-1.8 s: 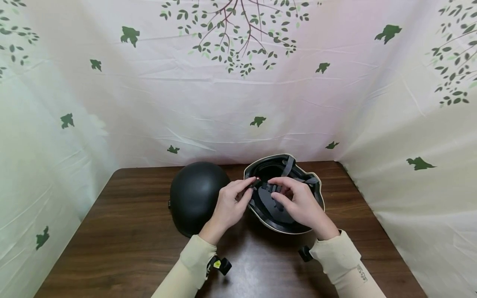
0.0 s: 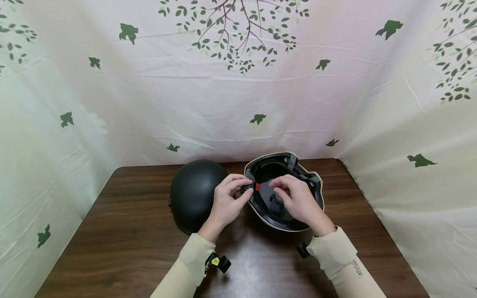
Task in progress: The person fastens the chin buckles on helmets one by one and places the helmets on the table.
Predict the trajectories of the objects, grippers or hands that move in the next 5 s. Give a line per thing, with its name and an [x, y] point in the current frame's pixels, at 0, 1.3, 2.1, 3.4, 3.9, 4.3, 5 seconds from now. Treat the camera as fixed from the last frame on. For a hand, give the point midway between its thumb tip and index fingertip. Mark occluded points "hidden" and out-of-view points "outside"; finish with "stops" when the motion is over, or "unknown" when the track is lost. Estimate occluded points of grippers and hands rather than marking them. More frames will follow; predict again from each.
right hand: [276, 189] [273, 199] [276, 190] [269, 186] stops

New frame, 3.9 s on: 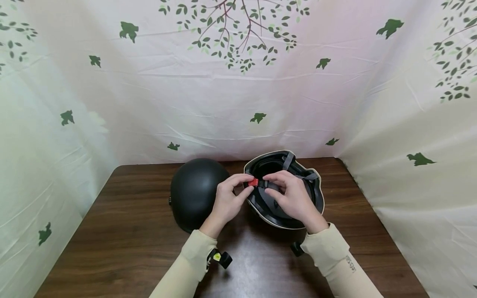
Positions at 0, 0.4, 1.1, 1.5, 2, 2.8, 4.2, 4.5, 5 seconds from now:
left hand: [257, 183] [258, 185] [258, 186] [258, 186] [258, 185] [258, 185] [263, 187] [260, 187] [260, 196]
right hand: [268, 186] [269, 185] [269, 187] [269, 187] [269, 187] [266, 186] [268, 188] [269, 192] [277, 191]

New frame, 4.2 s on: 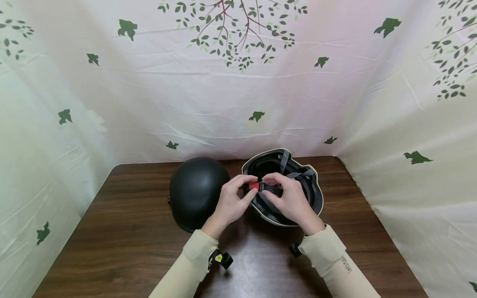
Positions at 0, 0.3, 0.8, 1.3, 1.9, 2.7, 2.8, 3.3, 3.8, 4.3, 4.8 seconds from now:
left hand: [262, 185] [258, 185] [258, 194] [252, 192] [251, 195] [249, 193] [250, 194] [252, 197] [257, 200] stops
right hand: [267, 187] [267, 190] [275, 189] [298, 179] [314, 179] [316, 176] [316, 175] [316, 174] [315, 173] [307, 175] [303, 177]

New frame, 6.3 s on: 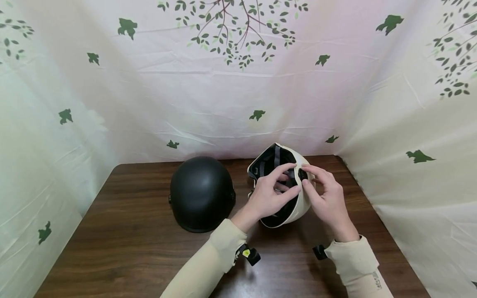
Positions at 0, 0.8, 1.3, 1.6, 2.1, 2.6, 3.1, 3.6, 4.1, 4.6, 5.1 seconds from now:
left hand: [303, 177] [298, 176] [293, 176] [287, 173] [276, 169] [269, 168] [266, 168] [258, 167] [253, 168] [251, 169] [250, 172]

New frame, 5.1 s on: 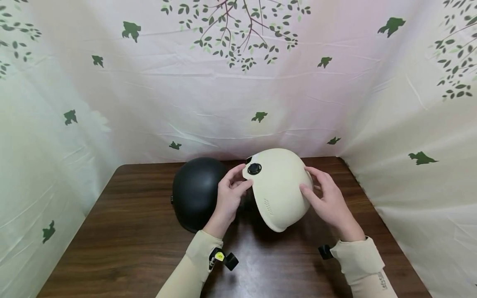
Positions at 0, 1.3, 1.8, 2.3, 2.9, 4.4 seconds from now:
left hand: [252, 173] [258, 185] [259, 186] [259, 190] [260, 192] [236, 189]
right hand: [308, 178] [308, 180] [305, 182] [302, 183] [300, 185] [292, 186]

